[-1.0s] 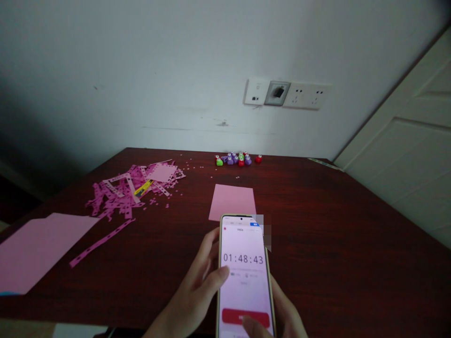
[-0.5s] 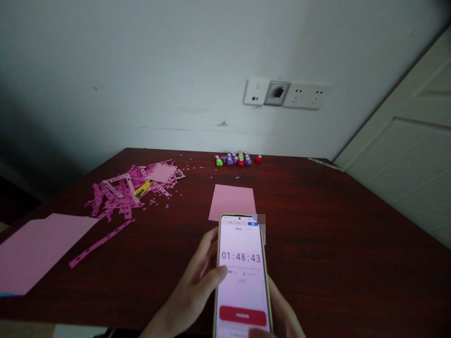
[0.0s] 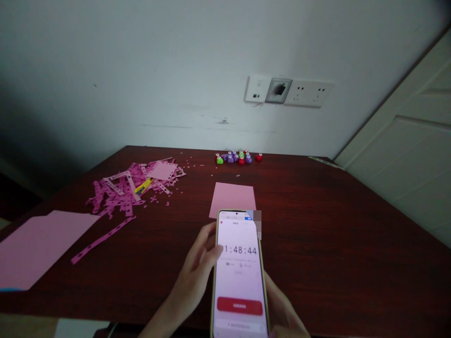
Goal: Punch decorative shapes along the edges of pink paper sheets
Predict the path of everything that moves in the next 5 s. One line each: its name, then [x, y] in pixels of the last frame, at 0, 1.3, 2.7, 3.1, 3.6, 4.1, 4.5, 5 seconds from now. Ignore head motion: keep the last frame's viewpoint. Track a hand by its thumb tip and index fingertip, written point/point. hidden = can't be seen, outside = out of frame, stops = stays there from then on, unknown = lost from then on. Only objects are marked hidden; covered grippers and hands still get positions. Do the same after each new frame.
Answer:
left hand: [224, 246]/[224, 224] [222, 282]/[220, 225] [223, 288]/[218, 225] [224, 284]/[219, 225] [224, 285]/[219, 224] [225, 285]/[220, 224] [225, 286]/[220, 225] [232, 269]/[218, 224]
right hand: outside/[235, 258] [244, 310]/[241, 260] [244, 300]/[239, 259] [267, 331]/[233, 263] outside/[231, 263] outside/[229, 261] outside/[229, 263] [256, 334]/[231, 261]

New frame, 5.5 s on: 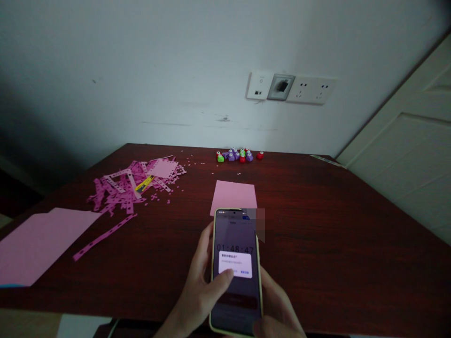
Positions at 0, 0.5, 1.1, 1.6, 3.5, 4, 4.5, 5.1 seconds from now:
left hand: [233, 267]/[218, 223] [234, 267]/[218, 222] [226, 269]/[218, 224] [224, 269]/[218, 224] [204, 166]/[208, 166] [226, 193]/[228, 180] [229, 193]/[227, 181] [226, 171]/[222, 168]
right hand: [256, 331]/[229, 255] [259, 331]/[232, 256] [244, 301]/[233, 257] [244, 303]/[232, 259] unknown

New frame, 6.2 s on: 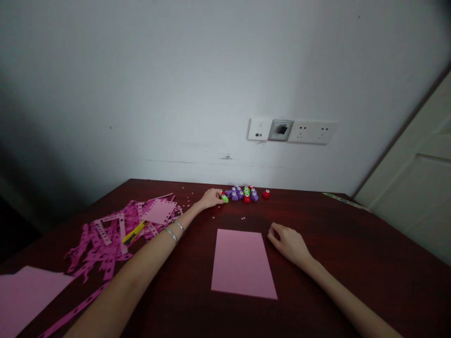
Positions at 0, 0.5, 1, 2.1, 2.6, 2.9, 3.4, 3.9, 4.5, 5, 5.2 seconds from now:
green craft paper punch: [225, 198] [231, 196] [244, 220] [273, 230] stops
left hand: [226, 202]/[222, 200] [230, 201]/[227, 198] [242, 226]/[240, 219] [240, 245]/[239, 230] [238, 249]/[237, 233] [238, 249]/[238, 231] [239, 249]/[241, 230] stops

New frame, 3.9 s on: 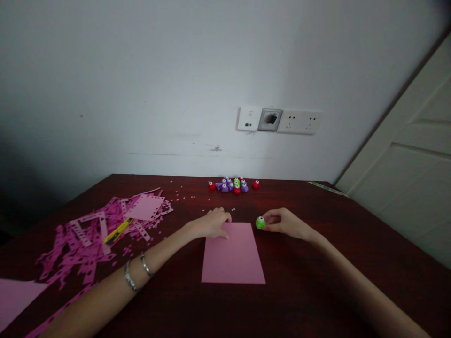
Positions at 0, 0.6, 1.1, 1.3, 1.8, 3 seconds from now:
left hand: [229, 240]/[231, 224] [229, 241]/[233, 224] [229, 240]/[233, 223] [228, 239]/[233, 223] [223, 223]/[230, 227] [229, 221]/[230, 223]

